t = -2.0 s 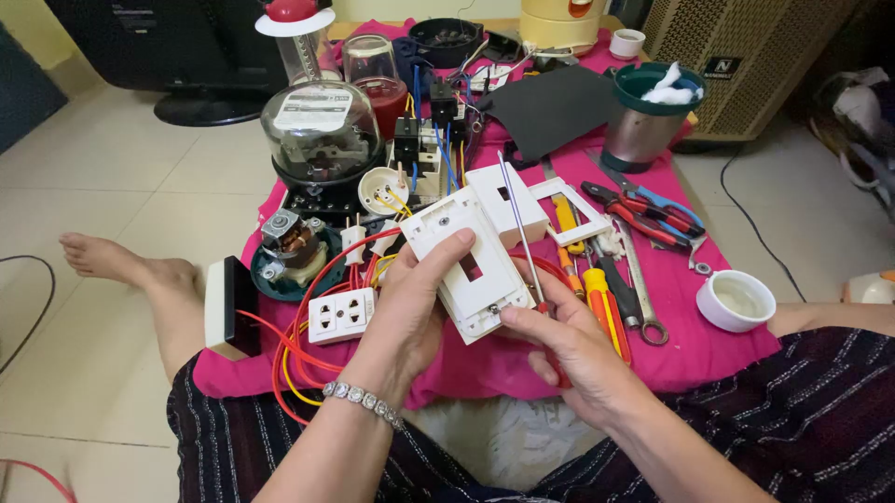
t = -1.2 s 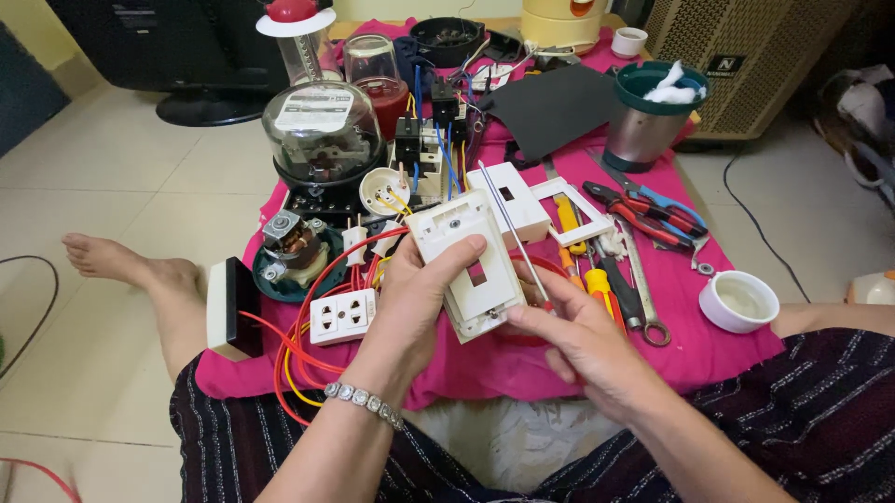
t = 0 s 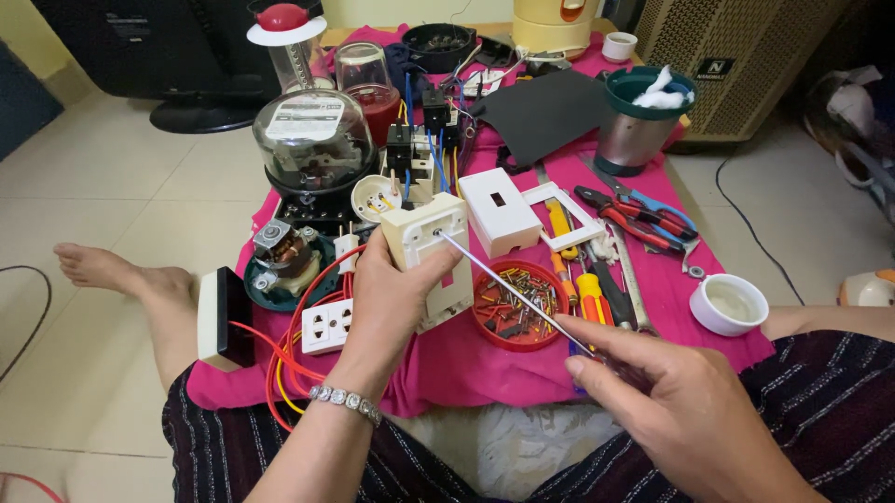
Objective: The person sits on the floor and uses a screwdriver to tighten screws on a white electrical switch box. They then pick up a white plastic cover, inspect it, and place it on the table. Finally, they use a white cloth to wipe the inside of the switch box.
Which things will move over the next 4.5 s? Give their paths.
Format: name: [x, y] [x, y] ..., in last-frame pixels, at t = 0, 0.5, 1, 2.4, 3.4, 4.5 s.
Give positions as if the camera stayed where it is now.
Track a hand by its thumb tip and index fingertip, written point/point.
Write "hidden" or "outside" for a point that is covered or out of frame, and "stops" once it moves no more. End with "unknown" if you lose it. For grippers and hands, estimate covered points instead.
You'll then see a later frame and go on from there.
white electrical switch box: [429, 260] [432, 258] [434, 252] [455, 247] [514, 266] [440, 285]
long red-handled screwdriver: [562, 331] [573, 335] [573, 341] [524, 278] [576, 271] [544, 286]
left hand: [451, 253]/[425, 226] [453, 261]/[428, 226] [458, 267]/[425, 217] [417, 213]/[415, 232] [508, 271]/[482, 268] [461, 266]/[435, 252]
right hand: [579, 377]/[559, 333] [598, 367]/[567, 338] [599, 367]/[556, 345] [497, 268]/[503, 273] [546, 260]/[555, 250] [542, 315]/[536, 282]

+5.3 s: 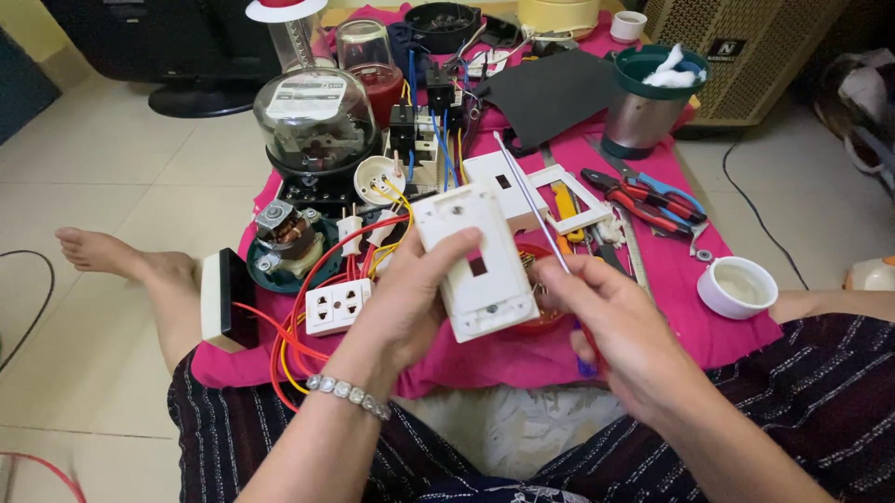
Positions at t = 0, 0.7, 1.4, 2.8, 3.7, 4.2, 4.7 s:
white electrical switch box: [473, 263] [503, 287] [426, 242] [431, 227] stops
long red-handled screwdriver: [557, 253] [542, 261] [572, 325] [584, 333] [578, 344] stops
left hand: [472, 241]/[466, 224] [520, 264]/[493, 247] [445, 240]/[421, 201] [452, 246]/[423, 198] stops
right hand: [551, 269]/[533, 275] [541, 250]/[523, 260] [591, 379]/[578, 331] [631, 339]/[593, 349] [616, 342]/[582, 352] [594, 374]/[592, 366] [612, 371]/[595, 373]

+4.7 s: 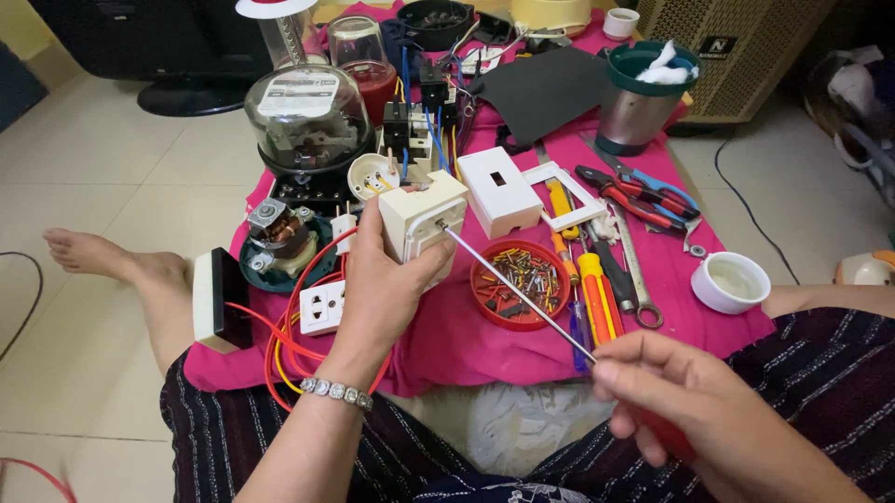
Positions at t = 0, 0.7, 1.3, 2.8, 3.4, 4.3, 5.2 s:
long red-handled screwdriver: [576, 345] [584, 336] [586, 329] [575, 335] [580, 339] [578, 349] [582, 341]
right hand: [609, 370]/[592, 371] [611, 354]/[591, 345] [624, 321]/[591, 373] [613, 351]/[592, 362] [596, 376]/[591, 346] [598, 382]/[588, 367] [623, 351]/[589, 369]

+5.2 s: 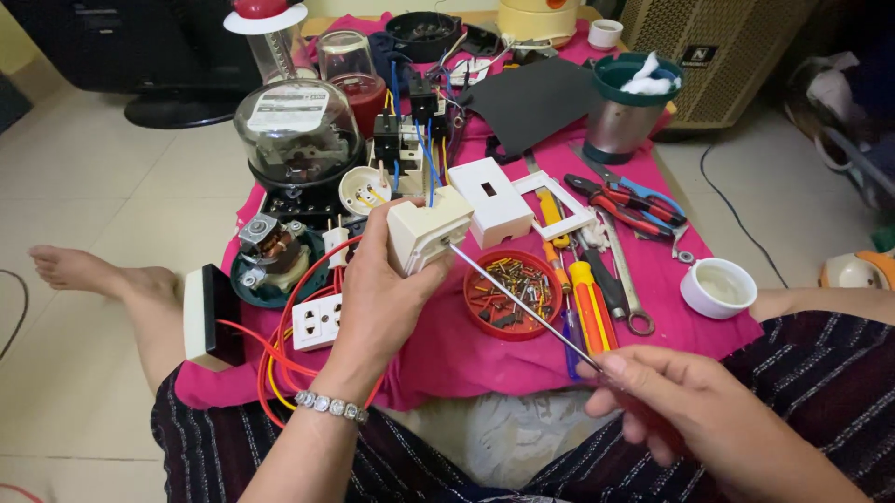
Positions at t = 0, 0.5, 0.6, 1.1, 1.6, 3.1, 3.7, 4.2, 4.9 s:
long red-handled screwdriver: [576, 349] [574, 342] [574, 339] [567, 339] [568, 341] [564, 339] [558, 338] [556, 338] [562, 356]
right hand: [617, 359]/[583, 378] [613, 356]/[584, 351] [609, 370]/[593, 359] [593, 374]/[584, 365] [609, 361]/[586, 361] [600, 357]/[577, 351] [596, 357]/[568, 350] [593, 365]/[564, 350] [599, 356]/[579, 390]

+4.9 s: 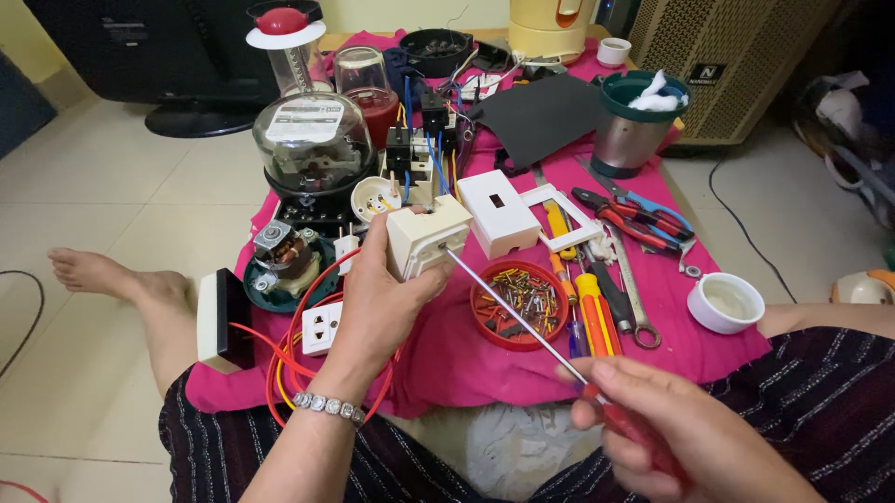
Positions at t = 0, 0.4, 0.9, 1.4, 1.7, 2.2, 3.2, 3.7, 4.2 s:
right hand: [604, 367]/[584, 400] [597, 384]/[572, 365] [594, 385]/[568, 361] [590, 393]/[569, 374] [610, 361]/[569, 375] [591, 377]/[570, 363] [603, 386]/[582, 372] [600, 391]/[582, 369] [593, 387]/[564, 355]

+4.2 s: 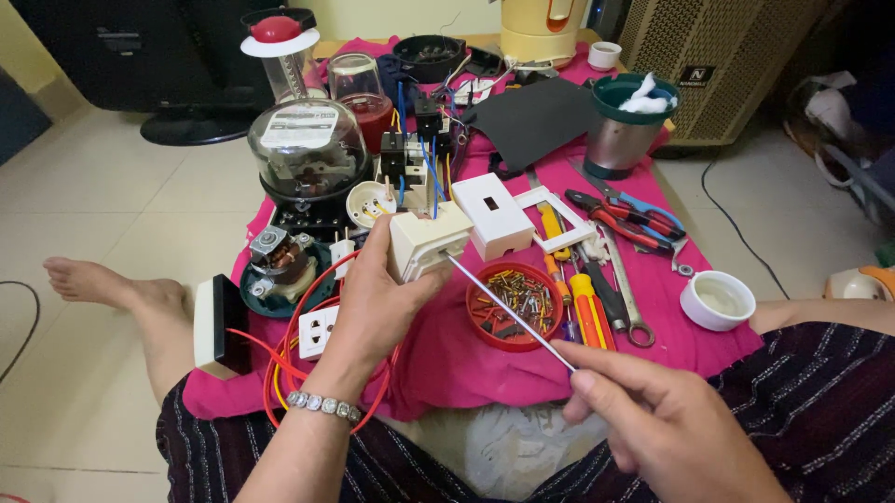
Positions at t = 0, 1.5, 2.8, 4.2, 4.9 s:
white electrical switch box: [429, 246] [433, 250] [434, 260] [419, 300] [419, 299]
long red-handled screwdriver: [562, 359] [553, 367] [558, 361] [544, 373] [530, 397]
left hand: [443, 278]/[421, 223] [445, 280]/[429, 220] [445, 269]/[392, 178] [435, 316]/[422, 244] [431, 310]/[422, 249]
right hand: [586, 385]/[558, 354] [586, 376]/[537, 363] [582, 353]/[519, 343] [571, 421]/[535, 363] [543, 426]/[504, 372]

